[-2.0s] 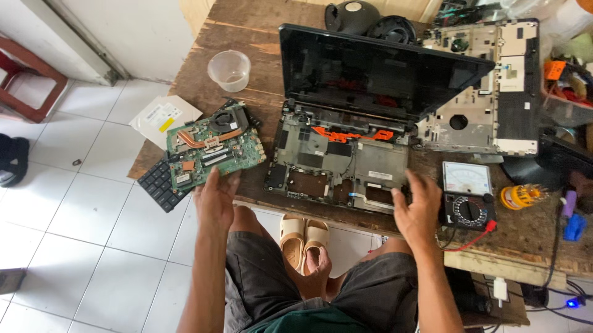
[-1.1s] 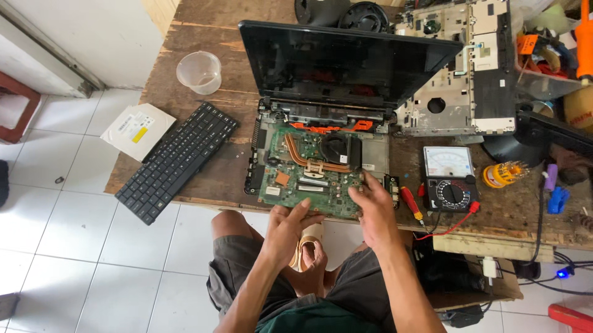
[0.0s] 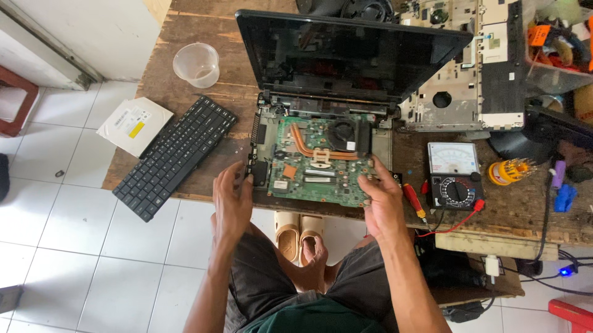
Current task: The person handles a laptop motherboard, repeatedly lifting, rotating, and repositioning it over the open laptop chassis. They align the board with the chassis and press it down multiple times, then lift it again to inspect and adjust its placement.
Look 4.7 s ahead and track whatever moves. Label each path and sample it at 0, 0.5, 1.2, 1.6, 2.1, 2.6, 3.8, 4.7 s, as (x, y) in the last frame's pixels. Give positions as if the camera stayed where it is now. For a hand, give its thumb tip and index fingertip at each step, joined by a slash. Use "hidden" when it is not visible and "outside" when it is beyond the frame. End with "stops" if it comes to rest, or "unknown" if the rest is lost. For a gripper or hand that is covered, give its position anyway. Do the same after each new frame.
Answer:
green laptop motherboard with fan: (322, 160) (300, 153) (296, 225) (306, 236) (294, 166) (300, 155) stops
left hand: (249, 177)/(242, 164) (247, 170)/(246, 158) (269, 196)/(255, 156) (261, 187)/(264, 177) (252, 180)/(246, 184) (262, 194)/(252, 189) (265, 192)/(246, 175) (261, 194)/(248, 180)
right hand: (361, 179)/(372, 156) (337, 166)/(348, 143) (338, 195)/(330, 171) (356, 170)/(329, 169) (335, 182)/(343, 162) (340, 170)/(352, 144) (333, 161)/(346, 141) (337, 171)/(345, 150)

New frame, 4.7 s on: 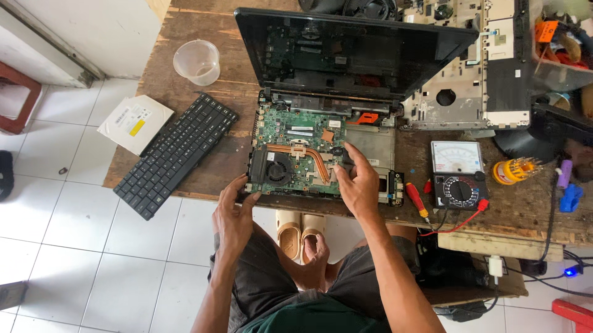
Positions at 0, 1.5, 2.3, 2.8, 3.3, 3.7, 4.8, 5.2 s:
left hand: (261, 193)/(248, 179) (256, 187)/(250, 180) (248, 184)/(248, 182) (250, 186)/(248, 182) (252, 187)/(247, 180) (250, 187)/(246, 181) (257, 160)/(249, 149) (261, 157)/(252, 147)
right hand: (338, 170)/(346, 148) (351, 163)/(354, 144) (345, 167)/(351, 149) stops

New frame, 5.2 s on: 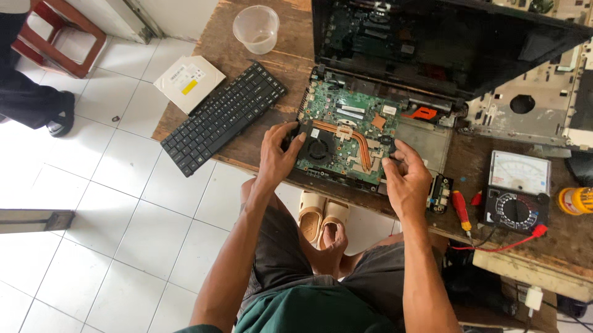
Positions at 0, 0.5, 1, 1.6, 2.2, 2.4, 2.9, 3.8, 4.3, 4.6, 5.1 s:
left hand: (305, 136)/(297, 125) (305, 138)/(296, 126) (309, 142)/(297, 128) (303, 146)/(296, 130) (296, 142)/(298, 129) (295, 143)/(297, 131) (287, 165)/(288, 150) (284, 166)/(288, 150) (291, 164)/(290, 148) (286, 165)/(291, 150) (290, 166)/(289, 161)

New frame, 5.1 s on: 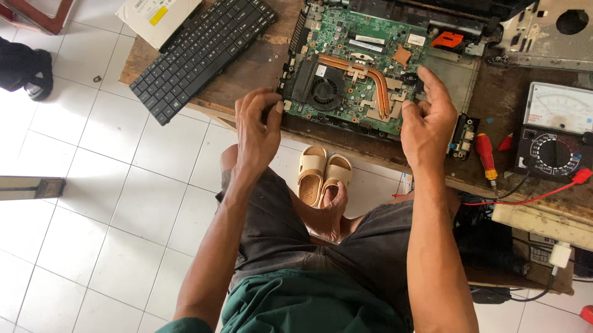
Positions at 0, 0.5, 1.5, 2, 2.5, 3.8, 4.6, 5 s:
green laptop motherboard with fan: (358, 70) (355, 61) (353, 65) (354, 64) (355, 63) (342, 38) (352, 73) (347, 67)
left hand: (282, 106)/(281, 100) (282, 103)/(277, 97) (288, 96)/(278, 85) (300, 90)/(289, 66) (301, 93)/(291, 67) (306, 109)/(259, 55) (302, 120)/(271, 58) (299, 110)/(272, 60)
right hand: (412, 103)/(423, 71) (403, 98)/(421, 65) (398, 96)/(416, 70) (399, 100)/(416, 69) (399, 99)/(428, 66) (417, 73)/(420, 56) (398, 54)/(397, 45) (385, 71)/(422, 44)

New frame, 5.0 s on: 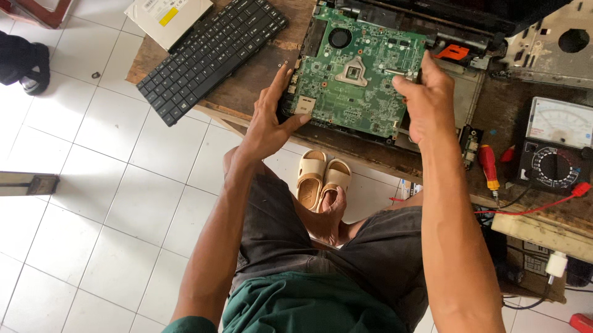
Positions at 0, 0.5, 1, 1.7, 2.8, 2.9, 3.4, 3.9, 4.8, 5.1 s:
green laptop motherboard with fan: (357, 76) (357, 77) (346, 98) (347, 102) (346, 102) (345, 103) (346, 102) stops
left hand: (308, 116)/(284, 66) (306, 94)/(293, 66) (297, 128)/(285, 105) (315, 34)/(325, 29) (338, 59)/(330, 29) (341, 57)/(328, 35) (321, 56)/(307, 37) (317, 60)/(315, 36) (324, 154)/(299, 89) (311, 161)/(293, 107)
right hand: (393, 81)/(429, 56) (399, 83)/(416, 73) (389, 97)/(407, 89) (386, 99)/(407, 89) (386, 101)/(405, 90) (385, 101)/(404, 90) (382, 102)/(405, 81) (389, 101)/(402, 80) (393, 100)/(404, 83) (406, 96)/(415, 75)

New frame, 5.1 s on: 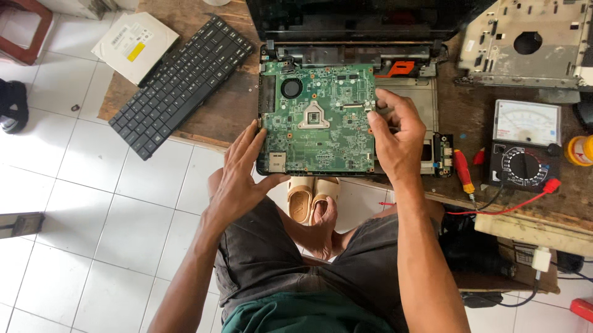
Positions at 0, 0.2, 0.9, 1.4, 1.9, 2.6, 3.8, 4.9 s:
green laptop motherboard with fan: (317, 119) (316, 120) (317, 120) (316, 119) (325, 119) (335, 88) (315, 130) (312, 135)
left hand: (288, 183)/(265, 132) (288, 176)/(270, 134) (291, 174)/(287, 152) (290, 172)/(285, 150) (300, 175)/(294, 151) (285, 90)/(283, 86) (285, 184)/(279, 160) (294, 78)/(293, 77)
right hand: (373, 113)/(379, 92) (377, 112)/(382, 92) (373, 116)/(377, 100) (377, 115)/(381, 95) (385, 115)/(387, 96) (400, 109)/(390, 101) (372, 112)/(378, 99) (357, 121)/(366, 106)

